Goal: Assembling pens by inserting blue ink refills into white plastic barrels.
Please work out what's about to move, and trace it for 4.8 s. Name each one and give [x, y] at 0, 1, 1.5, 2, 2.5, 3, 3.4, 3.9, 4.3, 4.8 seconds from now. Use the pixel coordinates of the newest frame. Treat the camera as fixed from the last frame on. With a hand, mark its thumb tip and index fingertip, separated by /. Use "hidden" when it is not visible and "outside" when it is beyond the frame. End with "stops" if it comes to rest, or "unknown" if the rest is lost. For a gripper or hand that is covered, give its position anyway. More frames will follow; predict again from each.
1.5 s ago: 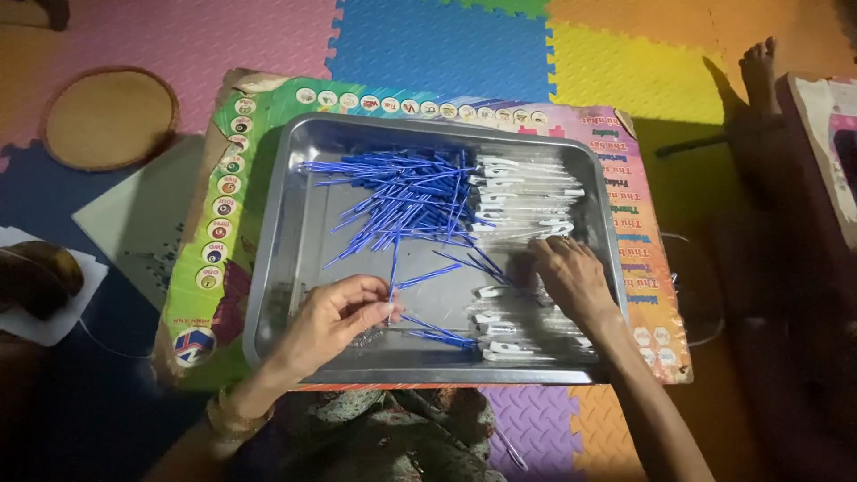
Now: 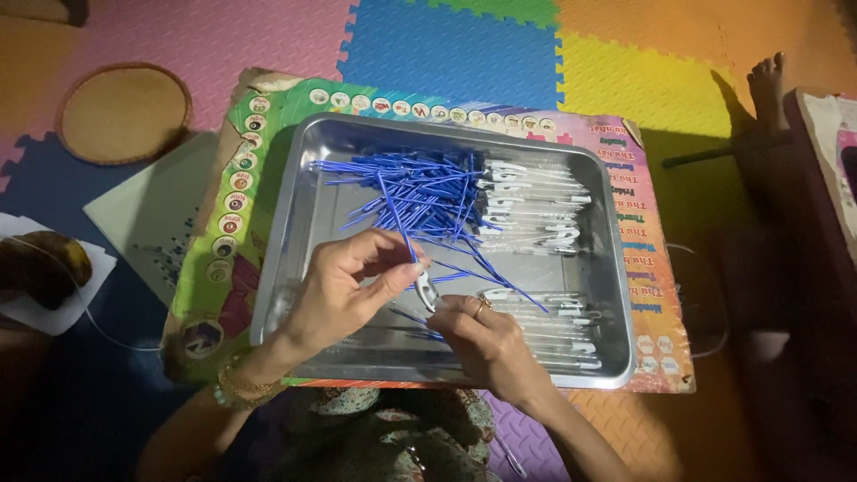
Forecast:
white and clear pen barrel: [430, 297] [383, 258] [393, 258] [382, 246] [357, 256] [407, 269] [413, 274] [418, 282] [423, 285] [432, 281]
dark blue pen plunger: hidden hidden hidden [424, 239] [413, 249] [491, 239] [482, 248] [477, 262] [476, 267] [483, 260]
left hand: [418, 270]/[424, 259] [383, 264]/[396, 231] [390, 257]/[410, 234] [415, 258]/[414, 228] [394, 230]/[395, 225] [420, 275]/[431, 254] [431, 285]/[445, 259] [439, 288]/[457, 264] [444, 291]/[458, 269] [442, 295]/[455, 267]
right hand: [443, 327]/[431, 323] [441, 201]/[441, 196] [451, 230]/[448, 203] [421, 264]/[422, 237] [434, 246]/[425, 228] [481, 244]/[496, 228] [468, 254]/[478, 238] [473, 259]/[469, 245] [466, 269]/[462, 259] [470, 265]/[483, 244]

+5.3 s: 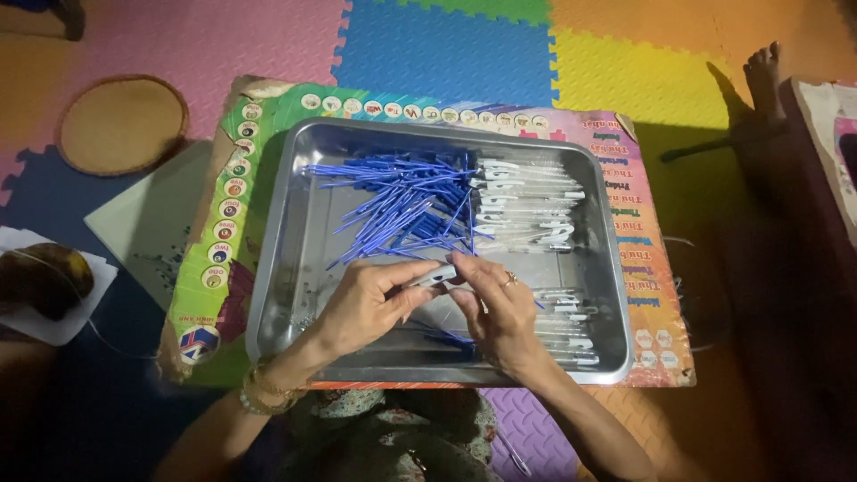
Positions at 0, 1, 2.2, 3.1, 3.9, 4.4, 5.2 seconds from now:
white and clear pen barrel: [428, 278] [345, 252] hidden hidden hidden hidden hidden
blue ink refill: hidden hidden hidden [505, 284] [479, 286] [450, 300] [421, 273]
left hand: [433, 289]/[451, 264] [331, 262]/[356, 261] [99, 233]/[98, 231] [379, 298]/[383, 300] [397, 300]/[414, 292] [400, 293]/[416, 285] [401, 320]/[416, 314]
right hand: [452, 286]/[454, 259] [474, 284]/[468, 242] [524, 264]/[505, 255] [487, 293]/[490, 280] [480, 285]/[487, 277] [473, 304]/[446, 295] [432, 315]/[430, 299]

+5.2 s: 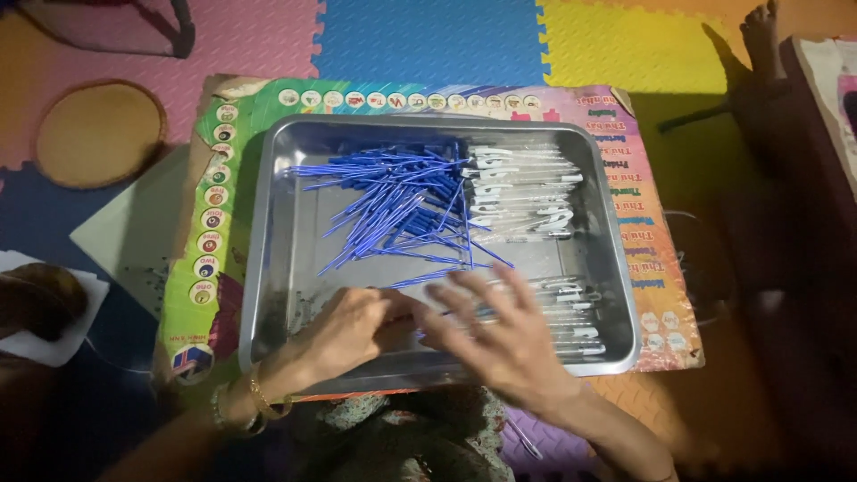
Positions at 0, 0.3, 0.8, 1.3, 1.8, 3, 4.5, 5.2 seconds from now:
blue ink refill: [417, 277] [406, 268] [385, 244] [375, 234] [338, 212] hidden hidden hidden
small metal spring: [410, 300] [408, 300] [403, 289] [400, 282] [388, 264] hidden hidden hidden
white and clear pen barrel: hidden hidden hidden [556, 225] [421, 282] [355, 263] [400, 273] [404, 292]
dark blue pen plunger: hidden hidden hidden hidden hidden hidden [422, 263] [456, 280]
left hand: [400, 325]/[416, 319] [405, 310]/[410, 298] [403, 294]/[408, 278] [400, 285]/[404, 267] [386, 263]/[388, 251] [364, 255]/[353, 210] [410, 283]/[420, 255] [418, 284]/[429, 273]
right hand: [432, 322]/[429, 308] [535, 248]/[533, 229] [550, 238]/[550, 229] [544, 249]/[543, 222] [437, 313]/[426, 309] [444, 218]/[439, 201] [429, 266]/[422, 256] [432, 301]/[434, 271]

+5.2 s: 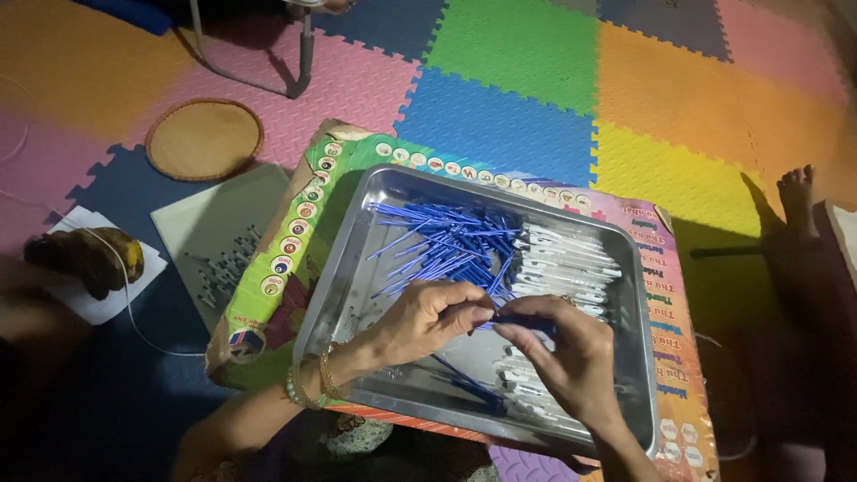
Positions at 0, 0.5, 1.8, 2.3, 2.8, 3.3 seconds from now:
white and clear pen barrel: [471, 321] [473, 315] [471, 313] [481, 304] [169, 209] [176, 283]
dark blue pen plunger: [522, 320] [531, 301] [520, 309] hidden hidden hidden
left hand: [486, 317]/[495, 312] [475, 325]/[495, 296] [481, 322]/[492, 303] [488, 317]/[502, 292] [203, 214]/[192, 213] [175, 270]/[182, 270]
right hand: [497, 333]/[505, 308] [531, 300]/[529, 291] [506, 311]/[525, 291] [507, 326]/[508, 288] [572, 349]/[571, 330] [559, 354]/[557, 344]

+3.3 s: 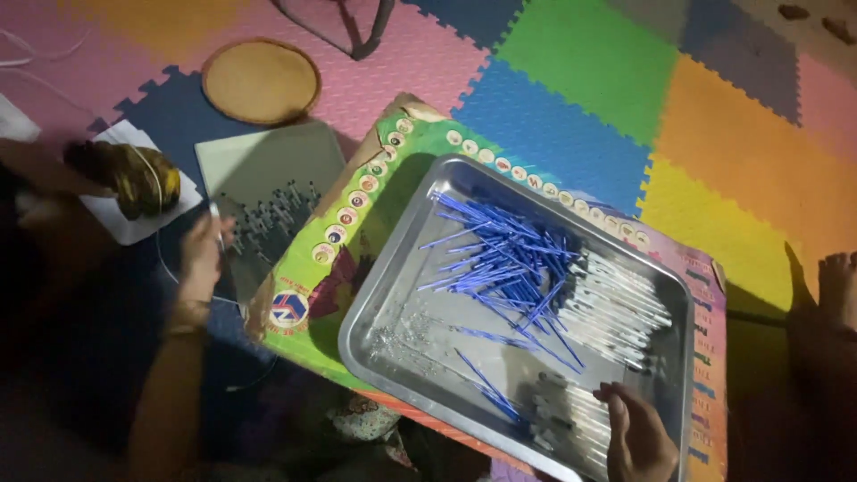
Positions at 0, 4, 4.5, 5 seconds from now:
right hand: [611, 400]/[607, 388] [605, 365]/[600, 358] [583, 394]/[581, 373] [579, 313]/[596, 289]

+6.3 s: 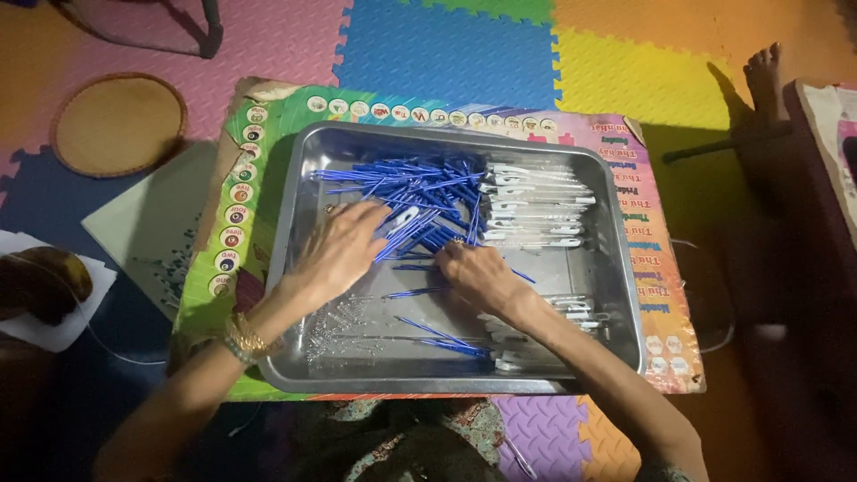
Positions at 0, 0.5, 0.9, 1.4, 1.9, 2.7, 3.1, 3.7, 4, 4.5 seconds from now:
blue ink refill: hidden hidden hidden hidden [392, 240] [323, 257] [311, 226] [301, 251] [302, 253] [343, 283]
small metal spring: hidden hidden hidden hidden hidden hidden [365, 284] [359, 294] [355, 297] [363, 257]
left hand: [386, 242]/[392, 219] [415, 272]/[413, 274] [416, 267]/[416, 278] [400, 257]/[407, 259] [375, 245]/[381, 239] [310, 238]/[303, 235] [274, 199]/[289, 190] [285, 219]/[301, 203] [285, 219]/[300, 204] [363, 279]/[364, 255]
right hand: [455, 269]/[449, 266] [456, 276]/[450, 270] [414, 330]/[406, 322] [425, 333]/[425, 324] [387, 321]/[380, 306] [375, 310]/[377, 300] [366, 317]/[358, 290] [356, 304]/[361, 294] [356, 303]/[358, 294] [370, 260]/[375, 256]

